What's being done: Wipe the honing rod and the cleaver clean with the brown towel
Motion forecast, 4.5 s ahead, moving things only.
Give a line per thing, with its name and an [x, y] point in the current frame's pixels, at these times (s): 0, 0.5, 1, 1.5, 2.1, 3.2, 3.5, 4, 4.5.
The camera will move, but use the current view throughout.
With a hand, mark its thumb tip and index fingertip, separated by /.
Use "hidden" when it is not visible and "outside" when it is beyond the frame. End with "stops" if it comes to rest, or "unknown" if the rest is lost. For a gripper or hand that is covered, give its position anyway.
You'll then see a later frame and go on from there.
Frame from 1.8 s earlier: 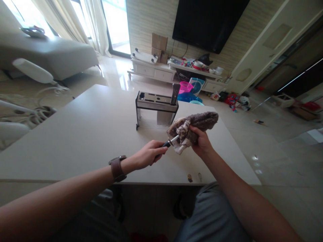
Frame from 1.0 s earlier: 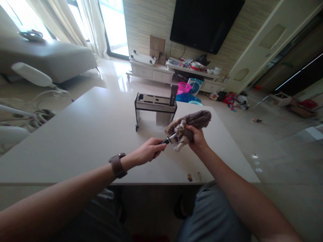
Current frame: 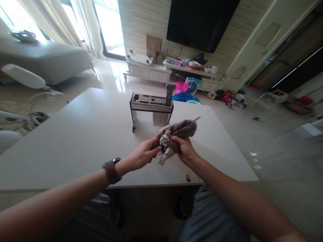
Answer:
honing rod with black handle: [161, 145] [172, 138] [173, 139] [171, 137] [161, 145] [173, 140] [166, 140] [162, 144] [173, 140]
brown towel: [176, 135] [190, 125] [205, 122] [197, 124] [177, 137] [204, 121] [184, 129] [177, 134] [202, 122]
left hand: [164, 148]/[162, 149] [165, 147]/[159, 152] [166, 148]/[160, 154] [164, 147]/[157, 153] [164, 148]/[160, 154] [165, 149]/[160, 156] [164, 146]/[158, 153] [165, 147]/[160, 153] [167, 152]/[162, 154]
right hand: [169, 136]/[171, 132] [185, 123]/[188, 120] [202, 118]/[203, 116] [193, 120]/[194, 118] [170, 136]/[173, 132] [201, 117]/[201, 115] [179, 128]/[180, 124] [172, 133]/[175, 129] [198, 119]/[199, 118]

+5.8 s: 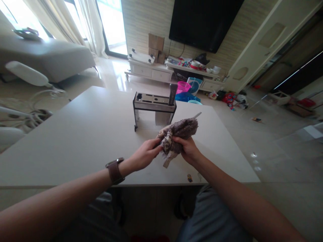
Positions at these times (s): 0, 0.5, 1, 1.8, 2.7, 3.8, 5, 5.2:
honing rod with black handle: [161, 144] [169, 139] [173, 138] [162, 143] [174, 139] [163, 144] [174, 139] [174, 138]
brown towel: [177, 136] [186, 129] [200, 123] [176, 136] [202, 122] [178, 135] [203, 122] [197, 123]
right hand: [171, 138]/[173, 132] [182, 128]/[185, 125] [197, 120]/[198, 118] [170, 137]/[171, 132] [199, 119]/[200, 117] [173, 135]/[175, 130] [203, 118]/[201, 116] [195, 120]/[195, 118]

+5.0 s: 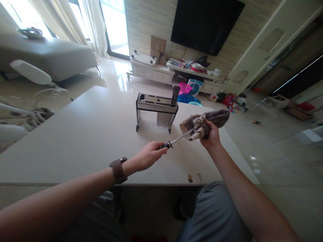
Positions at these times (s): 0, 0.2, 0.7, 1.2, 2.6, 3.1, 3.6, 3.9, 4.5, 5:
honing rod with black handle: [176, 140] [176, 139] [164, 144] [176, 138] [164, 144] [175, 139] [178, 140] stops
brown towel: [204, 123] [199, 125] [177, 136] [197, 124] [179, 135] [194, 126] [207, 124] [203, 123] [209, 124] [206, 124]
left hand: [169, 149]/[164, 155] [169, 148]/[164, 154] [168, 146]/[163, 152] [170, 148]/[165, 153] [168, 146]/[166, 148] [170, 146]/[165, 151] [171, 149]/[166, 154] stops
right hand: [204, 119]/[203, 118] [197, 122]/[196, 120] [173, 135]/[174, 131] [194, 123]/[195, 120] [174, 135]/[175, 132] [190, 125]/[192, 123] [206, 120]/[206, 118] [202, 121]/[201, 119] [210, 120]/[208, 117] [207, 121]/[206, 118]

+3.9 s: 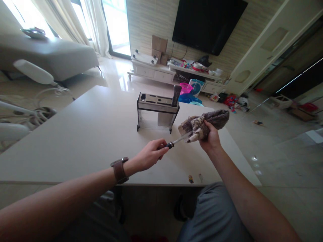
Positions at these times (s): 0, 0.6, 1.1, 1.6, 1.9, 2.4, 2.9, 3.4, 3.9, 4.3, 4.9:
honing rod with black handle: [178, 140] [179, 141] [180, 141] [179, 141] [177, 139] [172, 142] [178, 140] [177, 141] [176, 141] [164, 147] [166, 147]
brown towel: [204, 124] [210, 124] [207, 125] [210, 124] [198, 126] [188, 131] [209, 124] [204, 125] [194, 128] [178, 138] [179, 138]
right hand: [203, 121]/[202, 119] [211, 120]/[209, 117] [208, 121]/[207, 118] [212, 120]/[211, 117] [197, 123]/[196, 121] [184, 129]/[185, 126] [209, 121]/[208, 119] [204, 122]/[202, 119] [193, 125]/[192, 122] [175, 136]/[174, 133] [175, 137]/[176, 134]

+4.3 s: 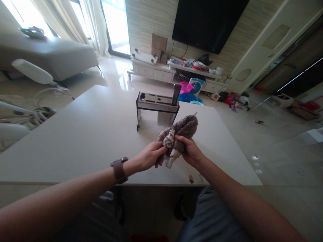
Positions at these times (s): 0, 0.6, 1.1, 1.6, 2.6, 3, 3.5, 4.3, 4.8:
honing rod with black handle: [164, 147] [166, 147] [166, 148] [175, 141] [173, 142] [165, 147] [173, 142] [178, 144] [178, 142]
brown towel: [178, 137] [178, 137] [179, 137] [191, 128] [187, 130] [178, 138] [187, 131] [206, 124] [204, 124]
left hand: [171, 146]/[166, 155] [172, 151]/[167, 156] [172, 153]/[168, 155] [173, 150]/[166, 156] [172, 150]/[165, 155] [171, 150]/[167, 156] [172, 150]/[167, 155] [173, 155]/[167, 159] [170, 150]/[165, 158]
right hand: [175, 136]/[174, 133] [175, 137]/[176, 133] [175, 136]/[176, 132] [188, 128]/[190, 124] [184, 129]/[183, 126] [174, 138]/[174, 134] [184, 130]/[184, 126] [205, 121]/[205, 118] [204, 122]/[203, 119]

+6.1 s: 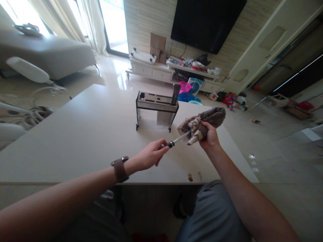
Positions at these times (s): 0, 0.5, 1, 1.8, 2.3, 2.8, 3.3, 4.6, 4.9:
honing rod with black handle: [178, 139] [177, 140] [166, 145] [178, 140] [177, 140] [167, 145] [178, 141] [173, 128] [173, 128]
brown towel: [202, 123] [201, 124] [180, 136] [201, 124] [198, 125] [181, 134] [203, 123] [178, 146] [178, 146]
left hand: [172, 147]/[167, 152] [170, 146]/[166, 152] [172, 147]/[169, 148] [173, 150]/[169, 153] [172, 151]/[166, 152] [171, 148]/[169, 148] [173, 151]/[167, 154] [168, 141]/[160, 146] [168, 142]/[161, 146]
right hand: [200, 121]/[200, 119] [199, 123]/[198, 120] [175, 136]/[176, 133] [198, 123]/[199, 120] [195, 124]/[195, 122] [177, 134]/[178, 131] [202, 122]/[202, 119] [186, 133]/[186, 135] [183, 142]/[188, 133]

